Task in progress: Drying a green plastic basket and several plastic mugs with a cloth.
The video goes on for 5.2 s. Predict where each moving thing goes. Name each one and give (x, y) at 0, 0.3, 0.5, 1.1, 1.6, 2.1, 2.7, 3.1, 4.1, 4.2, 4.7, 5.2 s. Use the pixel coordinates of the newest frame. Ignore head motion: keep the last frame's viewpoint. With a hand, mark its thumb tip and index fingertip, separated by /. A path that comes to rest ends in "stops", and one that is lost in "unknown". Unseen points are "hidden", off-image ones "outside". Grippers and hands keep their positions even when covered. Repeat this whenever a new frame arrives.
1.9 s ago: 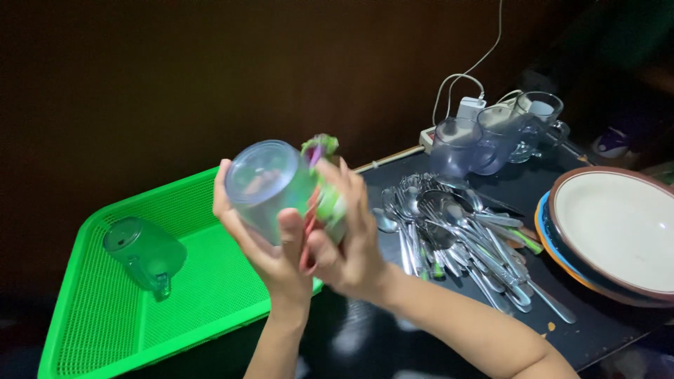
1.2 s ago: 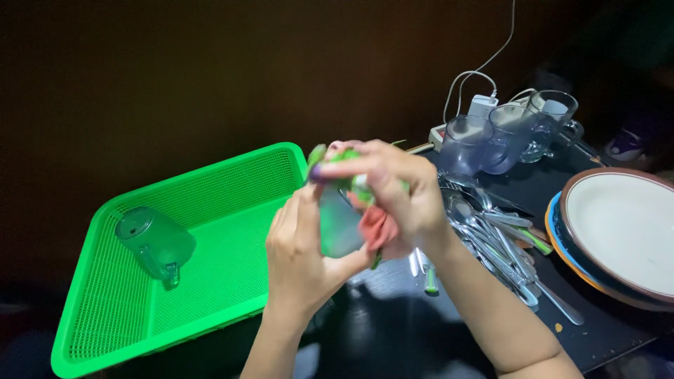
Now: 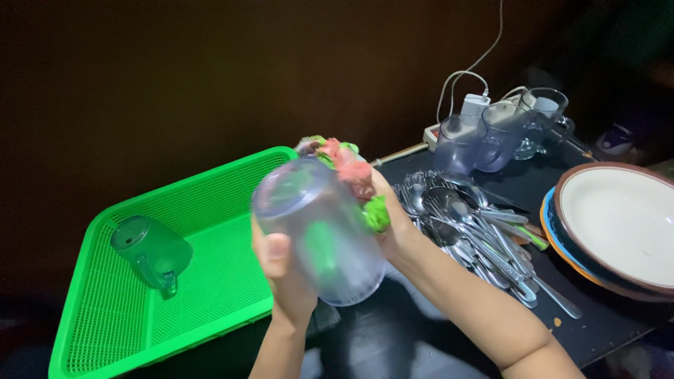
translucent bluish plastic mug: (319, 232) (252, 223) (254, 218) (319, 207) (220, 190) (267, 186) (305, 213) (303, 206) (271, 197) (314, 204) (312, 214) (271, 207)
pink and green cloth: (353, 177) (341, 225) (332, 221) (324, 209) (353, 176) (332, 195) (374, 159) (363, 165) (325, 226) (336, 212) (333, 213) (365, 217)
left hand: (286, 240)/(292, 180) (208, 286)/(214, 200) (216, 271)/(253, 186) (296, 219)/(292, 179) (222, 222)/(174, 188) (277, 207)/(229, 157) (352, 224)/(279, 162) (354, 223)/(273, 159) (238, 204)/(272, 180) (299, 207)/(300, 184) (297, 220)/(304, 187) (281, 208)/(272, 173)
right hand: (368, 163)/(338, 165) (357, 202)/(330, 194) (304, 293)/(296, 246) (310, 287)/(294, 219) (375, 195)/(346, 213) (337, 217)/(331, 182) (355, 182)/(366, 154) (345, 179)/(334, 158) (311, 320)/(277, 242) (334, 255)/(292, 214) (376, 199)/(333, 210) (372, 215)/(381, 238)

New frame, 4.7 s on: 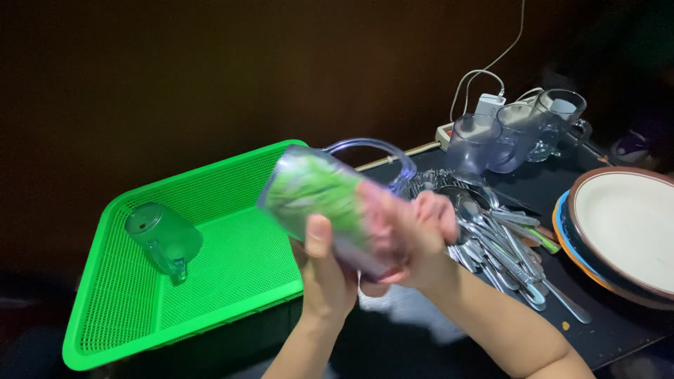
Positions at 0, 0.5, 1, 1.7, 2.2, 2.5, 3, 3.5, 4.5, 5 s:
translucent bluish plastic mug: (335, 211) (303, 196) (172, 232) (186, 232) (185, 275) (159, 277) stops
pink and green cloth: (348, 211) (378, 216) (276, 182) (254, 211) (232, 250) (200, 264) (237, 231) (361, 176) (420, 285) (405, 294)
translucent bluish plastic mug: (472, 145) (472, 145) (472, 145) (472, 145) (472, 145) (472, 145) (472, 145) (472, 145) (448, 120) (331, 157)
left hand: (312, 216)/(318, 183) (296, 203)/(287, 167) (202, 241)/(176, 163) (167, 243)/(169, 210) (144, 216)/(151, 208) (156, 224)/(162, 215) (159, 224)/(160, 208) (265, 227)/(243, 182) (422, 282)/(397, 218) (315, 182)/(307, 153)
right hand: (392, 198)/(348, 208) (386, 214)/(393, 238) (244, 206)/(285, 185) (238, 224)/(264, 221) (238, 249)/(243, 254) (204, 268)/(208, 265) (220, 246)/(243, 240) (348, 159)/(341, 170) (444, 155)/(453, 146) (404, 297)/(399, 252)

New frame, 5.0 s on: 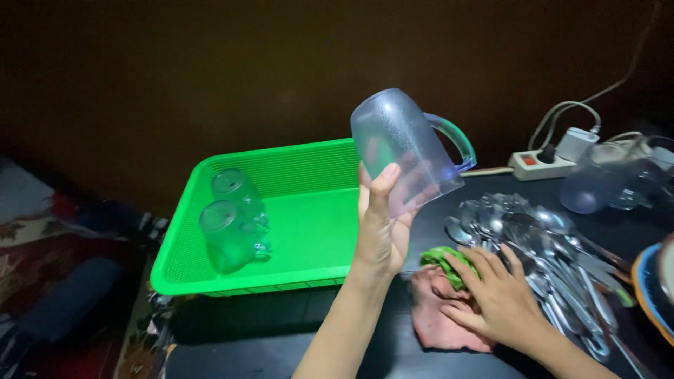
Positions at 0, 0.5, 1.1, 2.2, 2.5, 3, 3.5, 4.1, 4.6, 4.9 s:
pink and green cloth: (448, 300) (512, 183) (440, 161) (453, 142) (387, 192) (409, 191) (407, 201) (448, 168) (455, 146) (457, 211)
translucent bluish plastic mug: (405, 151) (430, 161) (407, 160) (396, 166) (368, 161) (394, 182) (391, 172) (398, 165) (399, 179) (387, 188)
left hand: (391, 170)/(382, 144) (444, 177)/(383, 123) (429, 178)/(369, 127) (398, 177)/(377, 147) (345, 170)/(373, 156) (423, 217)/(401, 164) (389, 190)/(391, 158) (416, 184)/(355, 137) (410, 186)/(379, 136) (359, 173)/(369, 135)
right hand: (445, 303)/(449, 258) (509, 209)/(530, 192) (435, 199)/(440, 156) (448, 170)/(459, 136) (388, 239)/(394, 206) (443, 219)/(413, 194) (430, 235)/(395, 183) (430, 192)/(443, 156) (429, 188)/(436, 141) (440, 173)/(432, 168)

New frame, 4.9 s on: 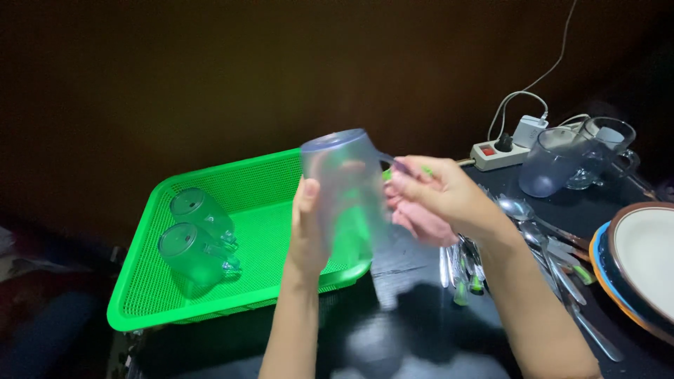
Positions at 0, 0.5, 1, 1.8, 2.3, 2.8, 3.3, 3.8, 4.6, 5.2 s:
pink and green cloth: (419, 211) (444, 187) (416, 166) (377, 179) (352, 181) (370, 203) (373, 205) (399, 132) (391, 154) (376, 208)
translucent bluish plastic mug: (345, 195) (388, 199) (393, 218) (299, 192) (365, 197) (366, 198) (351, 192) (390, 215) (393, 227) (326, 184)
left hand: (314, 182)/(326, 143) (403, 213)/(368, 152) (407, 242)/(382, 159) (260, 200)/(294, 166) (349, 188)/(316, 155) (333, 191)/(317, 148) (320, 197)/(310, 150) (405, 211)/(367, 154) (400, 231)/(366, 160) (334, 199)/(269, 180)
right hand: (399, 175)/(391, 170) (443, 203)/(418, 180) (409, 169)/(392, 159) (379, 164)/(375, 154) (364, 226)/(326, 187) (407, 243)/(343, 180) (426, 169)/(350, 177) (429, 155)/(412, 155) (420, 158)/(383, 159) (397, 166)/(357, 173)

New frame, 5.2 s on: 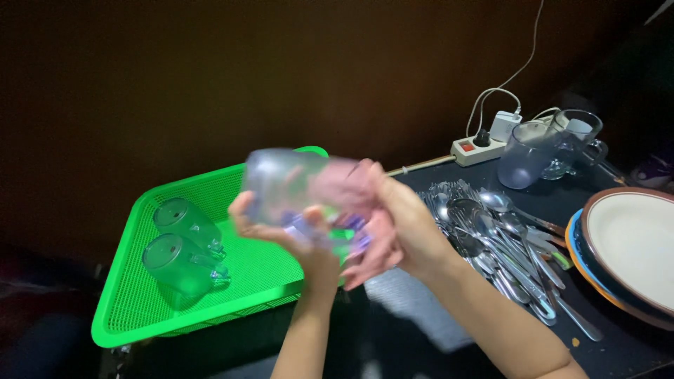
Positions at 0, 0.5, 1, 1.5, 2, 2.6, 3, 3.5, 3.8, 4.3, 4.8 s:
pink and green cloth: (360, 216) (366, 213) (382, 202) (386, 209) (407, 201) (350, 191) (400, 173) (464, 123) (370, 200) (366, 202) (426, 163)
translucent bluish plastic mug: (307, 195) (343, 200) (357, 196) (364, 215) (379, 208) (318, 153) (322, 164) (368, 191) (363, 202) (363, 200) (337, 185)
left hand: (316, 210)/(248, 193) (326, 198)/(303, 172) (338, 202)/(320, 180) (375, 232)/(349, 210) (394, 243)/(357, 215) (314, 187)/(336, 163) (308, 192)/(325, 163) (377, 232)/(348, 161) (373, 251)/(352, 174) (384, 245)/(347, 176) (343, 203)/(301, 164)
right hand: (379, 173)/(339, 181) (426, 191)/(382, 196) (412, 175)/(388, 190) (424, 164)/(386, 187) (448, 144)/(420, 181) (357, 236)/(352, 213) (369, 228)/(357, 207) (450, 146)/(476, 124) (437, 228)/(371, 207) (404, 242)/(372, 195) (452, 148)/(428, 148)

